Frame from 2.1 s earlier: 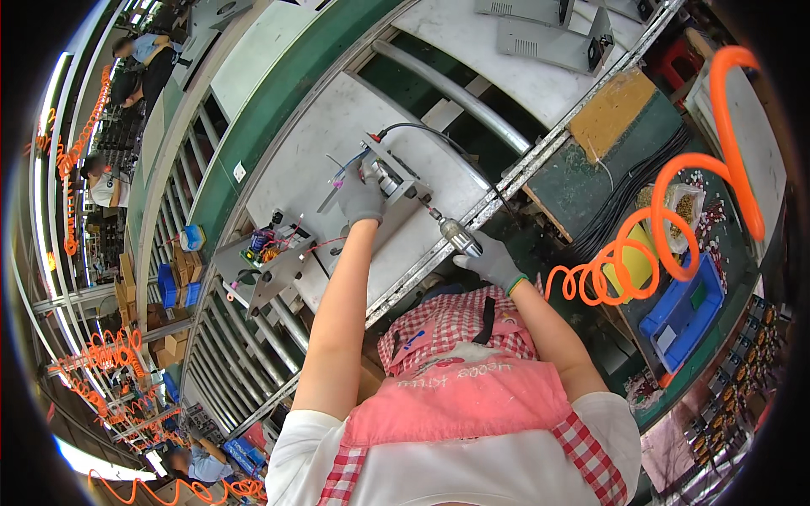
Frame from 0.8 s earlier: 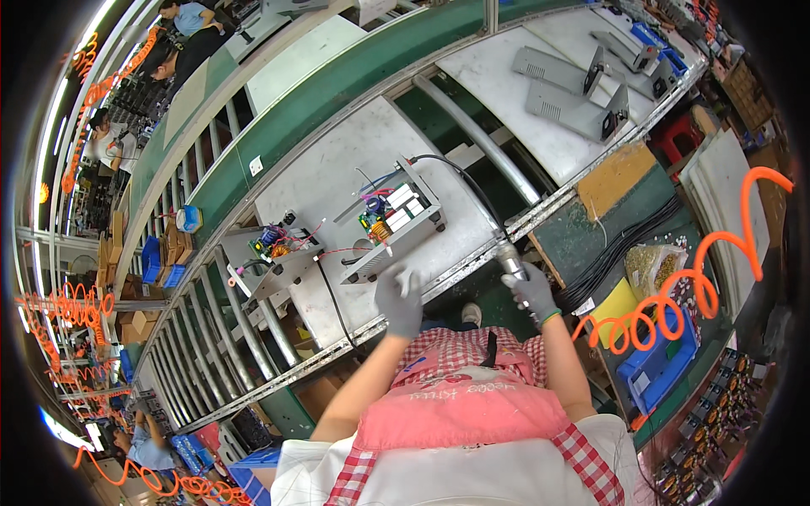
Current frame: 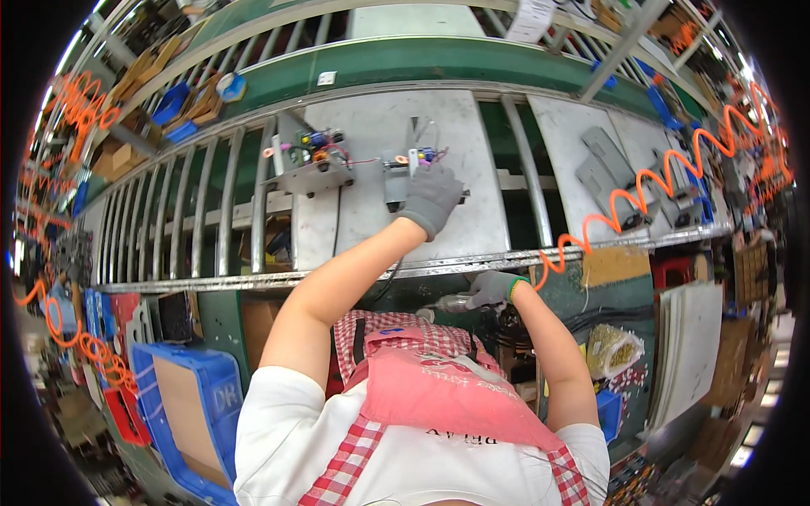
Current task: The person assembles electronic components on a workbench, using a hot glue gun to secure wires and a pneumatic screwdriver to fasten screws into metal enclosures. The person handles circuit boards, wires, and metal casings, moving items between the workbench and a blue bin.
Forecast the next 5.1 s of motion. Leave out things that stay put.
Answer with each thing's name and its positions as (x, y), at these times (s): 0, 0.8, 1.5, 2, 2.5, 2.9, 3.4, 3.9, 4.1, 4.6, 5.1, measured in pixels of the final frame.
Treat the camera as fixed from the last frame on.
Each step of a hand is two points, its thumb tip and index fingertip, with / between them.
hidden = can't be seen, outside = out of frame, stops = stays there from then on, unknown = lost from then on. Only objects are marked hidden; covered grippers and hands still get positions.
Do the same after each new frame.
gray metal chassis with wiring: (411, 177) (377, 162) stops
brown cardboard sheet: (190, 420) (168, 428) (177, 429) (174, 437) (177, 434) (143, 431) (163, 397) stops
gray front panel with orange knob: hidden hidden hidden (177, 408) (182, 428) (124, 422) (269, 189) (378, 210) (331, 215) (269, 140) (296, 138)
gray front panel with orange knob: hidden hidden hidden (220, 438) (215, 467) (165, 474) (219, 278) (328, 234) (323, 233) (304, 233) (304, 233)
left hand: (450, 191)/(451, 189) (183, 395)/(173, 392) (210, 439)/(187, 424) (217, 430)/(222, 437) (192, 462)/(189, 461) (156, 494)/(162, 496) (224, 306)/(223, 306) (348, 244)/(347, 254) (283, 163)/(338, 178) (240, 147)/(265, 134) (280, 147)/(284, 155)
right hand: (472, 304)/(479, 300) (510, 269)/(522, 261) (241, 315)/(241, 308) (196, 412)/(196, 412) (205, 428)/(206, 431) (143, 408)/(136, 404) (339, 147)/(346, 122) (415, 140)/(394, 148) (352, 145)/(339, 158) (354, 85)/(333, 114) (331, 128)/(335, 129)

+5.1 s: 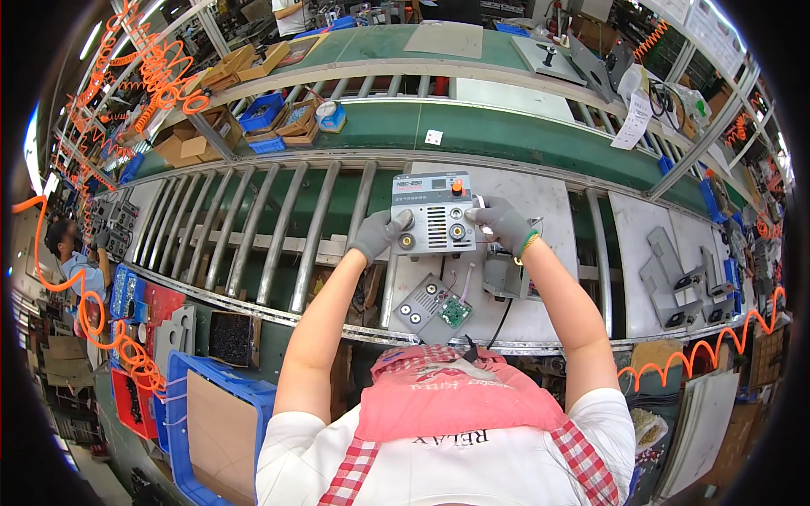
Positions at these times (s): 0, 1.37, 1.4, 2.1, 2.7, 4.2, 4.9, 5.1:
gray front panel with orange knob: (433, 310) (435, 311) (435, 311) (444, 380) (527, 402) (533, 252) (537, 244) (537, 244)
left hand: (407, 214)/(401, 218) (411, 298)/(395, 301) (411, 301)/(396, 304) (415, 349)/(402, 358) (503, 386)/(498, 385) (498, 247)/(503, 247) (473, 235)/(481, 241) (462, 283)/(467, 282)
right hand: (467, 212)/(467, 211) (491, 269)/(497, 263) (482, 285)/(487, 280) (464, 350)/(458, 314) (582, 357)/(567, 347) (560, 304)/(571, 290) (544, 359)/(555, 355) (553, 365)/(558, 365)

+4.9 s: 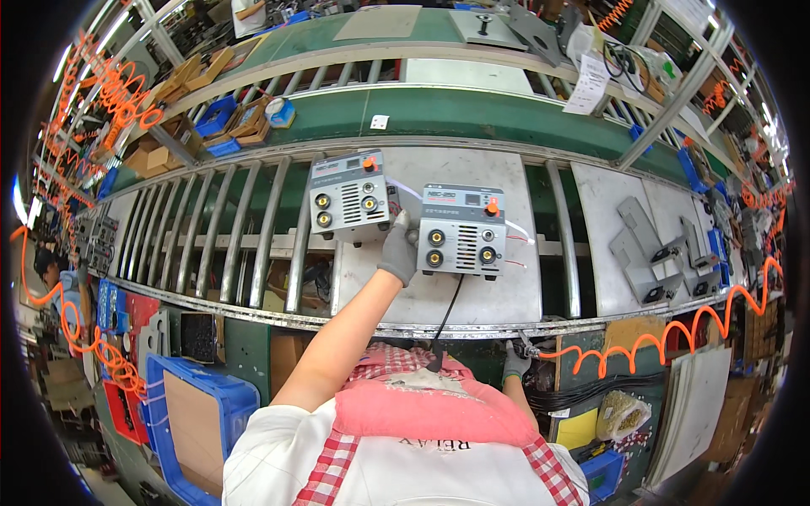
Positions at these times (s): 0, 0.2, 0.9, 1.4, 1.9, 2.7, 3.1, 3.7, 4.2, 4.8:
silver pneumatic screwdriver: (526, 348) (529, 347) (482, 332) (345, 274) (333, 232) (337, 196) (342, 180) (341, 178) (349, 175) (460, 325)
gray front panel with orange knob: (348, 191) (348, 191) (348, 191) (348, 191) (348, 191) (371, 206) (369, 204) (362, 199) (354, 191) (354, 191)
left hand: (403, 217)/(414, 222) (403, 266)/(410, 265) (367, 268)/(380, 281) (336, 230)/(354, 236) (328, 210)/(340, 227) (371, 164)/(375, 175) (376, 165)/(376, 177) (378, 166)/(378, 177) (347, 146)/(352, 148) (404, 232)/(427, 230)
right hand: (509, 341)/(521, 337) (518, 347)/(524, 347) (441, 335)/(501, 267) (300, 264)/(323, 206) (292, 221)/(310, 169) (308, 182)/(327, 149) (316, 173)/(333, 150) (323, 166)/(329, 160) (312, 164)/(335, 113) (420, 300)/(461, 245)

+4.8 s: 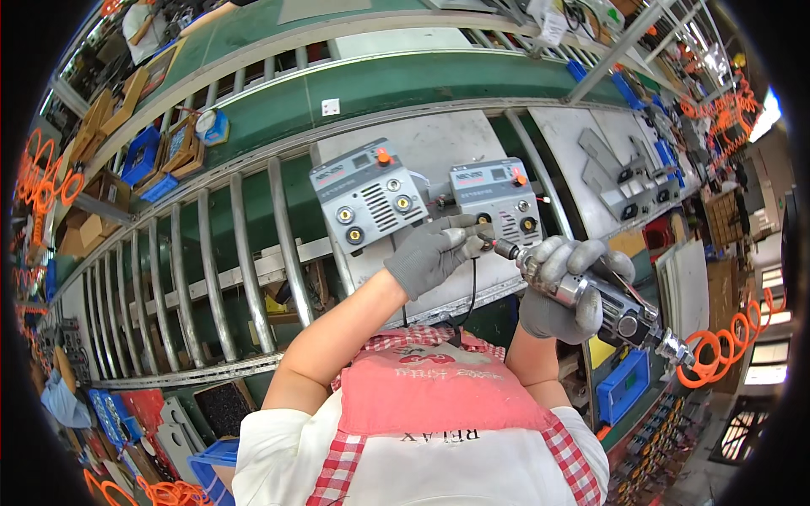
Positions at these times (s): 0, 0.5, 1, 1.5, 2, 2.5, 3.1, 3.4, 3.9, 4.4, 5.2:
silver pneumatic screwdriver: (602, 304) (616, 301) (608, 280) (600, 248) (580, 224) (566, 212) (578, 214) (590, 277) (472, 290) (445, 342) (421, 329)
left hand: (457, 225)/(472, 217) (495, 232)/(511, 235) (495, 227)/(511, 230) (486, 185)/(473, 180) (499, 170)/(482, 171) (497, 170)/(483, 176) (487, 144)/(467, 144) (522, 244)/(526, 243) (494, 315)/(487, 279) (368, 286)/(372, 271) (369, 274)/(384, 273)
right hand: (592, 299)/(626, 250) (595, 289)/(617, 256) (588, 272)/(609, 238) (574, 239)/(594, 210) (550, 217)/(570, 190) (535, 203)/(547, 184) (541, 197)/(564, 165) (566, 325)/(623, 258) (502, 323)/(514, 303) (455, 365)/(441, 357) (423, 360)/(423, 339)

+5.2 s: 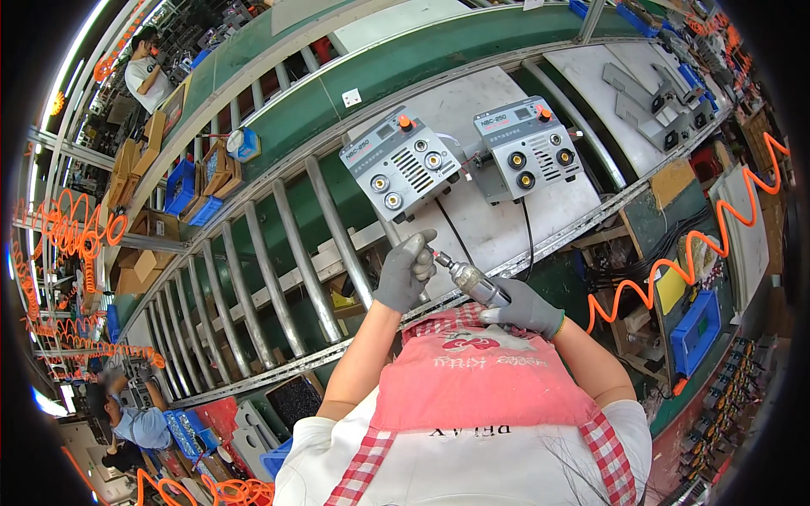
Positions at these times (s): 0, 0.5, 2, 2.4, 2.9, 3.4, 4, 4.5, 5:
silver pneumatic screwdriver: (478, 286) (465, 278) (442, 267) (442, 264) (478, 282) (492, 282) (502, 238) (488, 229) (488, 226)
gray front panel with orange knob: (400, 163) (400, 163) (400, 164) (399, 162) (397, 163) (397, 163) (397, 163) (389, 178) (389, 173)
left hand: (416, 237)/(432, 235) (408, 235)/(422, 233) (374, 193)/(389, 185) (370, 189)/(387, 182) (405, 240)/(408, 233) (436, 221)/(454, 215) (455, 183)/(449, 190) (452, 135)/(437, 137) (451, 129)/(437, 135)
right hand: (484, 318)/(483, 298) (471, 312)/(475, 296) (441, 298)/(450, 284) (445, 297)/(452, 279) (482, 316)/(486, 294) (498, 313)/(501, 294) (506, 268)/(507, 259) (493, 258)/(495, 248) (492, 250)/(490, 243)

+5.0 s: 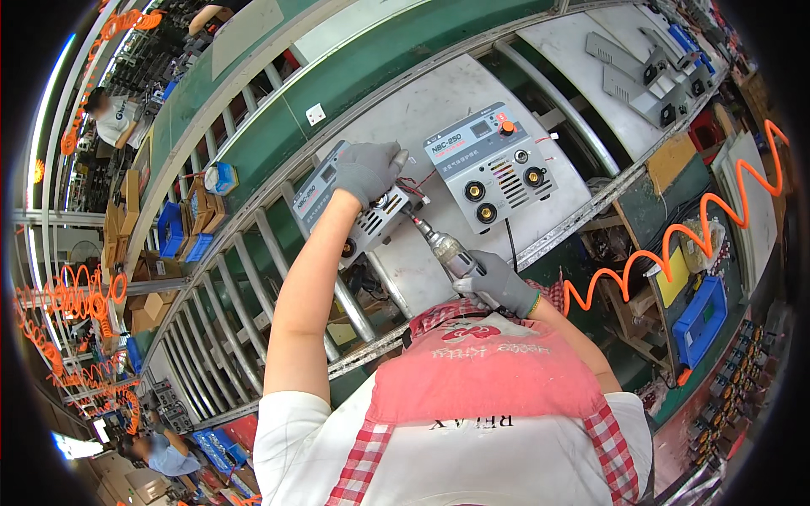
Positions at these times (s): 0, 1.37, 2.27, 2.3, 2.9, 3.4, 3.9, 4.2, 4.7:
silver pneumatic screwdriver: (453, 257) (445, 301) (486, 299) (490, 297) (522, 302) (509, 303) (512, 291) (513, 289) (505, 282)
left hand: (404, 154)/(392, 159) (320, 406)/(310, 410) (331, 325)/(342, 319) (354, 308)/(366, 300) (474, 242)/(487, 248) (469, 244)/(483, 249) (449, 224)/(457, 227) (443, 184)/(453, 174) (440, 183)/(451, 166)
right hand: (457, 285)/(459, 272) (457, 324)/(456, 307) (496, 329)/(491, 305) (500, 329)/(496, 304) (522, 338)/(525, 309) (508, 340)/(511, 315) (508, 327)/(514, 307) (508, 324)/(514, 303) (501, 313)/(509, 294)

